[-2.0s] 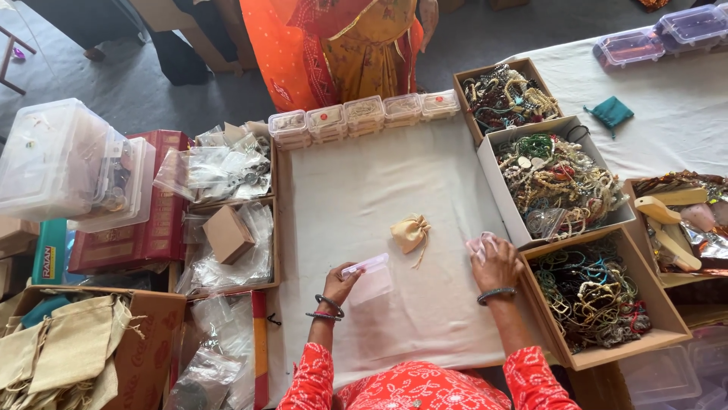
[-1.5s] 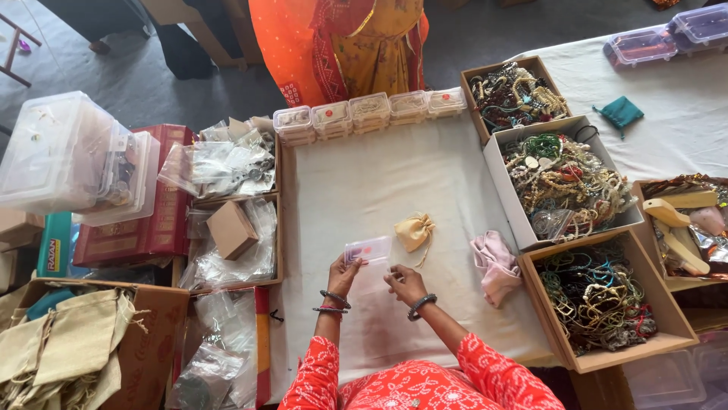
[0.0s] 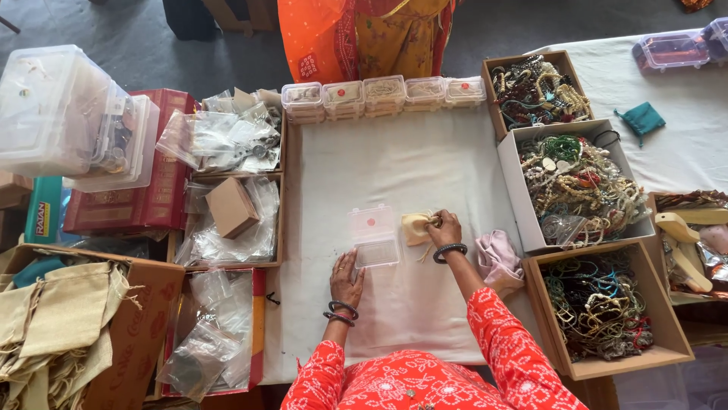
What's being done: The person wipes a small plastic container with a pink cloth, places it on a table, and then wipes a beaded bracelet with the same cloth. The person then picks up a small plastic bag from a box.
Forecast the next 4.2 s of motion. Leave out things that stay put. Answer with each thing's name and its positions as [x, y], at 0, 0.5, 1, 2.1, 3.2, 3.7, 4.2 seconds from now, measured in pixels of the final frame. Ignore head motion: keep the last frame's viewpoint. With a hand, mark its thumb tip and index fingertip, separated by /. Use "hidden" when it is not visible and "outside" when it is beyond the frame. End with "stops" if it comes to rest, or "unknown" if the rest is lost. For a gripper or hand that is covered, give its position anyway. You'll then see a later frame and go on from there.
beige drawstring pouch: [417, 228] [383, 243] [372, 249] stops
left hand: [364, 267]/[355, 247] [365, 267]/[356, 248] [363, 268]/[355, 246] [369, 269]/[368, 246] stops
right hand: [426, 226]/[434, 217] [394, 239]/[399, 232] [375, 248]/[377, 247] [397, 250]/[390, 240] [387, 240]/[384, 232] [384, 251]/[384, 247] [385, 248]/[380, 241]

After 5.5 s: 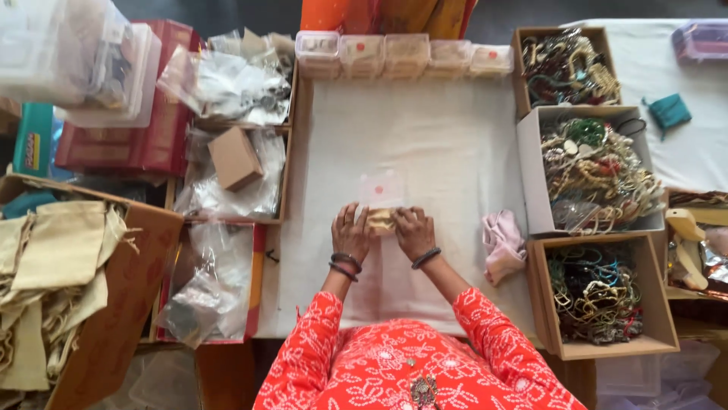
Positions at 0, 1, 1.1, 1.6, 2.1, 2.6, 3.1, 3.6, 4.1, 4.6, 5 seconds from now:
small clear plastic container with red sticker: [382, 205] [382, 205] [382, 205] [382, 205] [383, 211] [380, 218] [382, 221] [382, 223] [384, 225] [382, 224] [389, 221]
left hand: [368, 226]/[365, 206] [365, 229]/[366, 212] [364, 232]/[365, 215] [373, 246]/[372, 222] [370, 249]/[373, 221] [357, 239]/[347, 223] [369, 241]/[364, 220] [372, 243]/[364, 223] [372, 245]/[366, 225] [372, 243]/[365, 225] [367, 239]/[352, 219]
right hand: [397, 226]/[392, 213] [389, 243]/[383, 225] [389, 242]/[384, 225] [388, 242]/[387, 226] [403, 177]/[403, 170] [401, 225]/[400, 212] [402, 227]/[406, 212] [402, 229]/[404, 219] [403, 231]/[405, 222] [397, 228]/[403, 220] [405, 225]/[410, 218]

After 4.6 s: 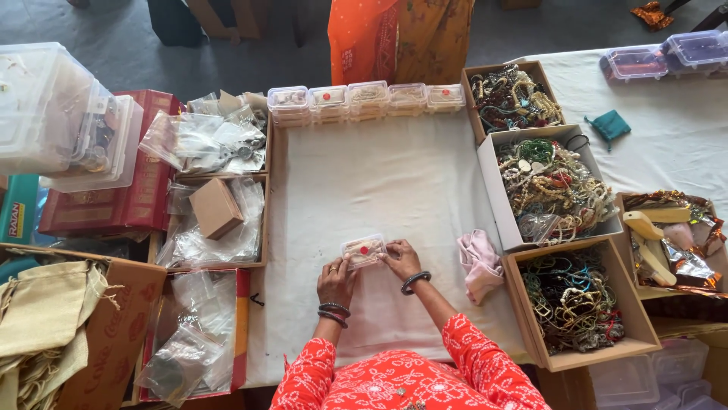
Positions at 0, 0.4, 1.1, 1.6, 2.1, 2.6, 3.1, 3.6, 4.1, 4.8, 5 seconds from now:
small clear plastic container with red sticker: [364, 252] [371, 248] [430, 101] [419, 87] stops
pink cloth: [479, 264] [479, 264] [479, 264] [479, 264] [479, 264] [479, 264] [482, 251] [485, 255] [500, 259] [475, 248] [475, 252]
left hand: [356, 272]/[347, 255] [351, 268]/[335, 250] [353, 266]/[339, 249] [354, 267]/[340, 251] [355, 268]/[341, 251] [354, 267]/[339, 247] [349, 266]/[336, 248] [372, 308]/[372, 305] [370, 293]/[377, 302] [359, 292]/[365, 302] [358, 291]/[365, 301]
right hand: [379, 254]/[384, 247] [387, 251]/[391, 244] [446, 112]/[450, 111] [437, 93]/[439, 94] [439, 97]/[439, 96] [454, 185]/[458, 182] [475, 284]/[484, 268] [473, 272]/[476, 250] [490, 289]/[493, 266] [480, 285]/[482, 270] [492, 287]/[493, 275]

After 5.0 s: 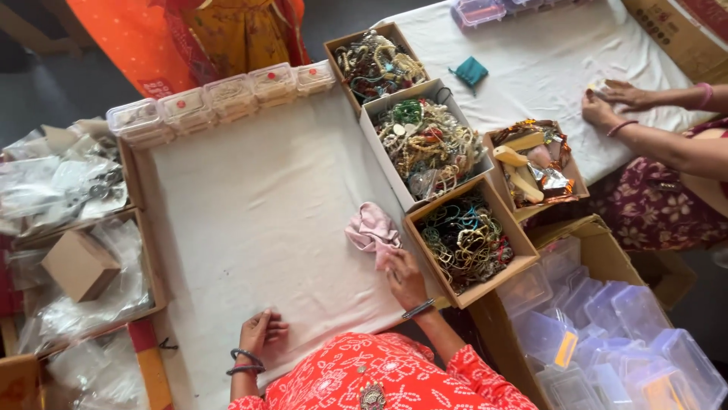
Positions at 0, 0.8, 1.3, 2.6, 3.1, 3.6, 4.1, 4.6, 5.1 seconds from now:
pink cloth: [373, 232] [369, 236] [369, 236] [369, 236] [369, 236] [369, 236] [365, 235] [337, 231] [355, 227]
pale green beaded bracelet: hidden hidden hidden hidden [441, 225] [401, 236] [284, 267] [276, 265] [282, 265]
left hand: [267, 308]/[278, 315] [265, 306]/[275, 313] [265, 310]/[276, 316] [263, 311]/[273, 317] [260, 316]/[270, 323] [263, 314]/[274, 319] [240, 307]/[237, 301] [269, 313]/[257, 287] [264, 312]/[261, 292]
right hand: [388, 267]/[387, 255] [463, 214]/[465, 210] [465, 211]/[467, 207] [435, 224]/[436, 219] [448, 217]/[452, 219] [402, 229]/[403, 225] [334, 242]/[342, 226] [326, 246]/[329, 236] [346, 232]/[335, 224]

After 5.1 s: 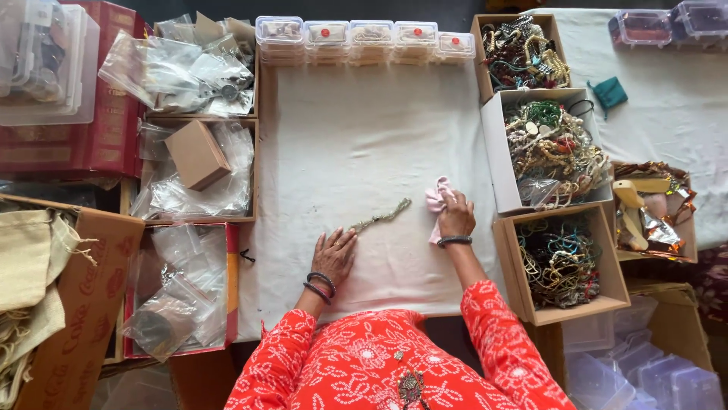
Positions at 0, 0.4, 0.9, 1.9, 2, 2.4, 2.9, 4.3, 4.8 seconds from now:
pink cloth: [441, 204] [384, 212] [362, 228] [415, 202] [366, 224] [441, 209] [446, 220] [423, 213] [380, 225]
pale green beaded bracelet: [381, 216] [366, 224] [387, 213] [378, 220] [394, 212] [382, 219] [396, 213] [385, 226] [402, 217]
left hand: [352, 254]/[355, 235] [347, 254]/[352, 237] [346, 252]/[352, 239] [345, 253]/[354, 237] [344, 254]/[352, 240] [348, 253]/[354, 238] [372, 230]/[375, 225] [358, 260]/[358, 235] [356, 260]/[356, 235]
right hand: [447, 207]/[439, 195] [393, 217]/[381, 206] [372, 236]/[360, 227] [419, 209]/[419, 199] [381, 232]/[376, 226] [454, 212]/[446, 197] [437, 235]/[449, 215] [427, 225]/[423, 205] [383, 233]/[375, 223]

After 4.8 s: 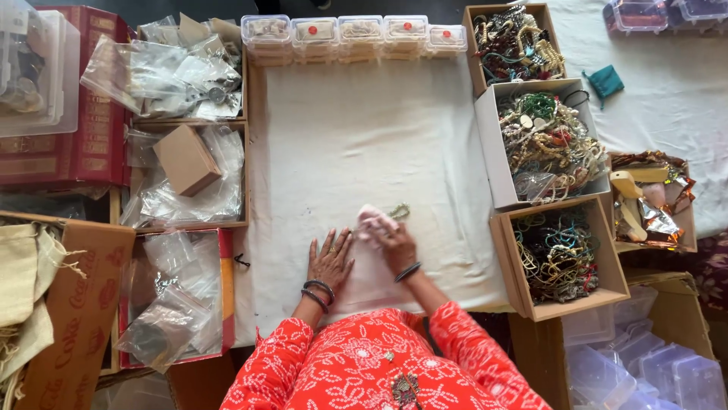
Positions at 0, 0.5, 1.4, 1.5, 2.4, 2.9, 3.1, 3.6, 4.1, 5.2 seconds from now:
pink cloth: [374, 223] [359, 230] [450, 211] [450, 210] [448, 210] [445, 213] [375, 216] [423, 195] [416, 196] [448, 208]
pale green beaded bracelet: [396, 214] [389, 216] [358, 230] [359, 229] [413, 194] [382, 211] [392, 199] [384, 216] [383, 219] [402, 206]
left hand: [351, 260]/[350, 234] [352, 259]/[349, 237] [407, 209]/[406, 194] [408, 207]/[414, 192] [383, 210]/[385, 204] [360, 254]/[360, 233] [361, 253]/[360, 231] [358, 254]/[360, 233] [358, 252]/[359, 231] [391, 218]/[390, 203]
right hand: [378, 231]/[369, 221] [366, 242]/[352, 236] [436, 222]/[447, 207] [438, 221]/[448, 207] [435, 221]/[445, 207] [438, 219]/[443, 207] [379, 229]/[374, 221] [421, 201]/[419, 190] [424, 201]/[419, 190] [440, 221]/[446, 206]

